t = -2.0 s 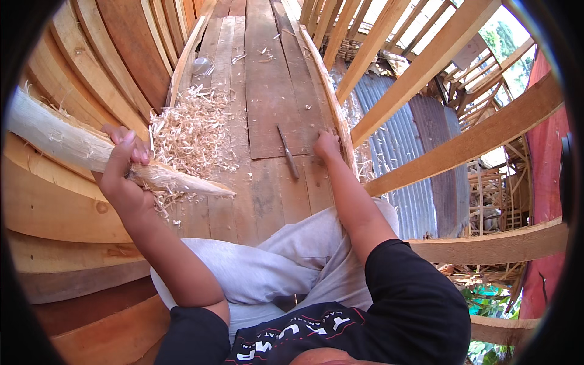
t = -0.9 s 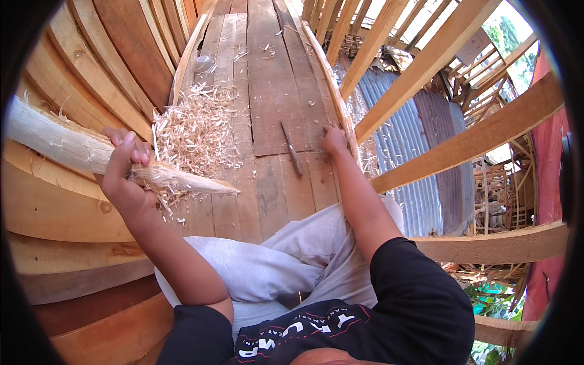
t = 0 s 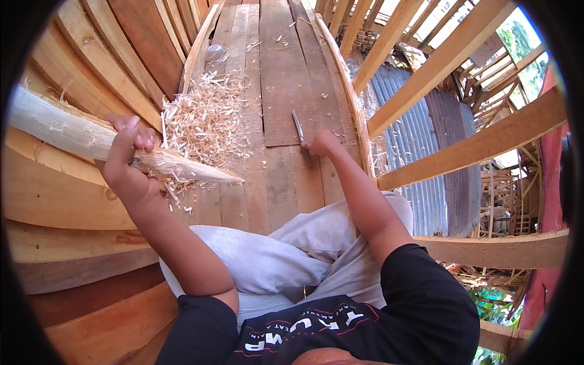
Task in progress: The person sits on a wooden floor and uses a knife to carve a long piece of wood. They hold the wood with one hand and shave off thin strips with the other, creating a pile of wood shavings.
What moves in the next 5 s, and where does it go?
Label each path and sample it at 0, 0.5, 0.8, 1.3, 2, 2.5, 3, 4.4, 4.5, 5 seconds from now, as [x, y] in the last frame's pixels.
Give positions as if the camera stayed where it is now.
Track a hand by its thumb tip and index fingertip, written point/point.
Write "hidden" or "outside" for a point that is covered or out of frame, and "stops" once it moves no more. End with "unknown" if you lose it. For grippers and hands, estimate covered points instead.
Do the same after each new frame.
long pointed wooden stick: [99, 142] [102, 144] [106, 141] [108, 136] [90, 144] [76, 164] [70, 169] [64, 195] [62, 200] [64, 189]
carving knife: [301, 135] [332, 107] [335, 114] [332, 113] [336, 151] [326, 152] [338, 134] [282, 160] [270, 167] [250, 191]
left hand: [131, 119]/[120, 129] [129, 121]/[120, 130] [135, 121]/[125, 128] [139, 116]/[129, 125] [121, 118]/[112, 129] [103, 137]/[94, 145] [93, 139]/[87, 150] [69, 166]/[66, 168] [66, 173]/[64, 174] [75, 162]/[72, 167]
right hand: [306, 144]/[320, 147] [328, 118]/[331, 116] [329, 125]/[335, 120] [328, 126]/[333, 123] [333, 162]/[330, 160] [325, 163]/[327, 160] [328, 147]/[339, 139] [294, 164]/[291, 159] [285, 169]/[281, 164] [261, 183]/[257, 180]

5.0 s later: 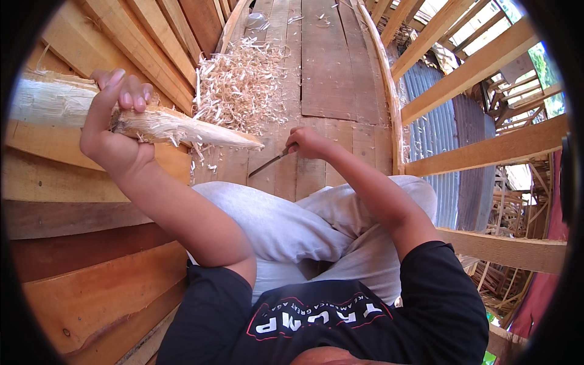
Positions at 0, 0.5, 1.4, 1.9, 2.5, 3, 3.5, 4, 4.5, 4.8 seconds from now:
long pointed wooden stick: [91, 108] [97, 111] [78, 128] [77, 129] [76, 138] [76, 138] [83, 135] [87, 123] [109, 70] [182, 22]
carving knife: [278, 158] [263, 156] [229, 154] [235, 142] [251, 128] [255, 148] [256, 95] [268, 88] [309, 84] [340, 103]
pile of wood shavings: [240, 91] [240, 91] [240, 91] [240, 91] [240, 91] [240, 91] [240, 83] [238, 84] [241, 77] [241, 77]
left hand: [114, 78]/[108, 86] [115, 84]/[106, 91] [97, 92]/[91, 102] [97, 94]/[90, 104] [93, 104]/[86, 110] [94, 105]/[88, 111] [102, 103]/[96, 112] [111, 94]/[102, 102] [165, 60]/[151, 65] [289, 88]/[272, 80]
right hand: [292, 151]/[289, 147] [279, 153]/[279, 147] [241, 159]/[242, 154] [247, 148]/[249, 145] [268, 126]/[266, 119] [272, 141]/[265, 137] [266, 93]/[262, 90] [280, 78]/[278, 74] [325, 89]/[330, 92] [346, 119]/[350, 124]

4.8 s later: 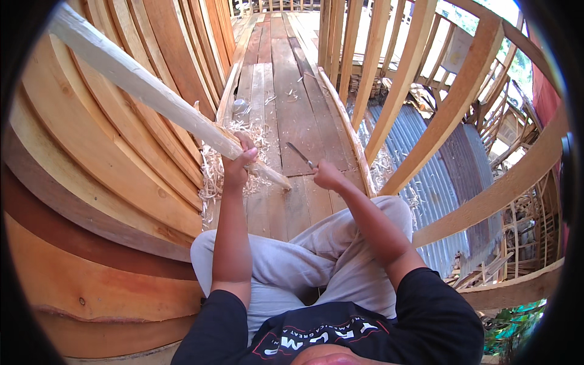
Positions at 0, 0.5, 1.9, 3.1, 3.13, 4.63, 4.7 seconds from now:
long pointed wooden stick: [187, 117] [207, 106] [203, 155] [212, 164] [212, 166] [175, 160] [173, 161]
carving knife: [307, 160] [304, 167] [282, 165] [285, 170] [277, 171] [278, 177] [278, 177]
left hand: [254, 152]/[244, 149] [272, 155]/[260, 147] [229, 156]/[225, 155] [236, 175]/[228, 170] [237, 176]/[229, 170] [205, 158]/[202, 148] [210, 161]/[205, 147]
right hand: [313, 171]/[319, 175] [308, 180]/[307, 185] [293, 167]/[292, 183] [295, 169]/[294, 179] [292, 168]/[292, 179] [282, 186]/[289, 193] [282, 186]/[290, 194]

